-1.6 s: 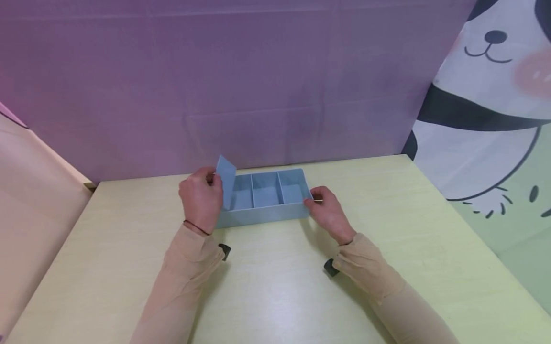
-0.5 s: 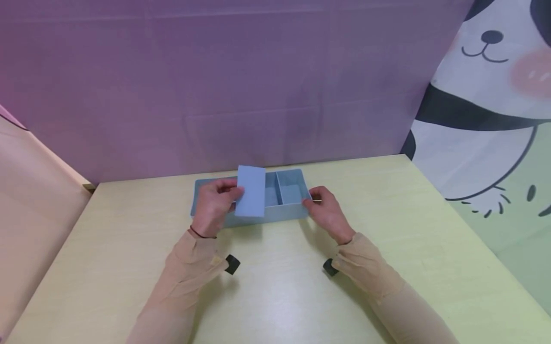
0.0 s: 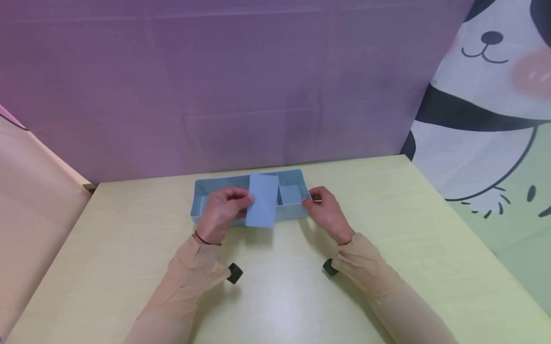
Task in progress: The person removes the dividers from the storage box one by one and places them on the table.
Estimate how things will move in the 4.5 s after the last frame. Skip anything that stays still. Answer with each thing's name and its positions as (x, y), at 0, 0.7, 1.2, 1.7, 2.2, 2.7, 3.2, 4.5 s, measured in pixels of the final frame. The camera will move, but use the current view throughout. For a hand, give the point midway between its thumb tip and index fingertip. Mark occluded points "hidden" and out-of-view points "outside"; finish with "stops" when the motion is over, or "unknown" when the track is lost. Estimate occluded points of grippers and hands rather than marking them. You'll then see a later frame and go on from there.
blue plastic divider: (262, 201) (276, 216) (285, 232) (290, 238) (292, 245) (293, 248) (294, 248) (300, 253)
left hand: (253, 197) (265, 216) (275, 232) (279, 236) (283, 243) (286, 245) stops

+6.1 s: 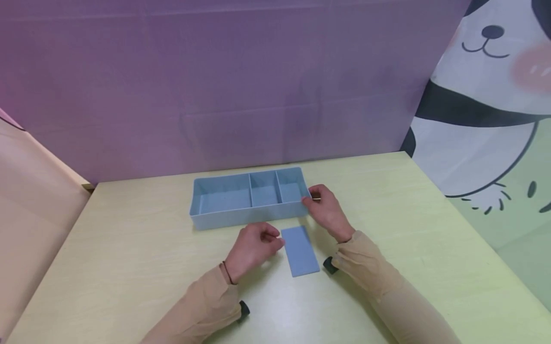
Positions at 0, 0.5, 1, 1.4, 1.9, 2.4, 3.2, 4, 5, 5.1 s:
left hand: (283, 240) (279, 229) (271, 216) (268, 208) (267, 200) (260, 192) (255, 193) (256, 194) (252, 196) (251, 196)

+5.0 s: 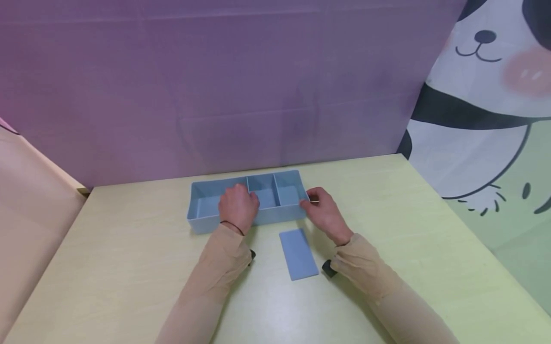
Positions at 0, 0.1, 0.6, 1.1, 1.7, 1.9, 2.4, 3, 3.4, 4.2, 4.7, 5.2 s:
left hand: (250, 199) (249, 199) (248, 199) (248, 198) (246, 198) (246, 197) (245, 196) (242, 193) (240, 192) (239, 192) (238, 187) (238, 177)

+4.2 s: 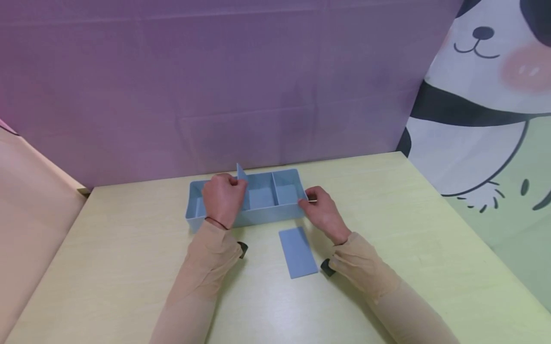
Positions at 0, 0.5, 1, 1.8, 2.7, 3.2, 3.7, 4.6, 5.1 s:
blue plastic divider: (243, 183) (241, 180) (244, 180) (262, 187) (273, 208) (272, 225) (268, 239) (262, 251) (262, 255)
left hand: (237, 189) (236, 185) (236, 175) (253, 185) (264, 207) (264, 223) (260, 238) (255, 248) (254, 252)

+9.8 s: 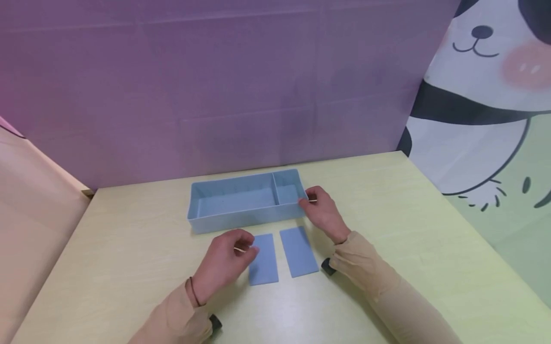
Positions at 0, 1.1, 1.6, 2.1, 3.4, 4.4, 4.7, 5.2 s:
left hand: (257, 245) (263, 214) (270, 206) (272, 199) (277, 195) (276, 189) stops

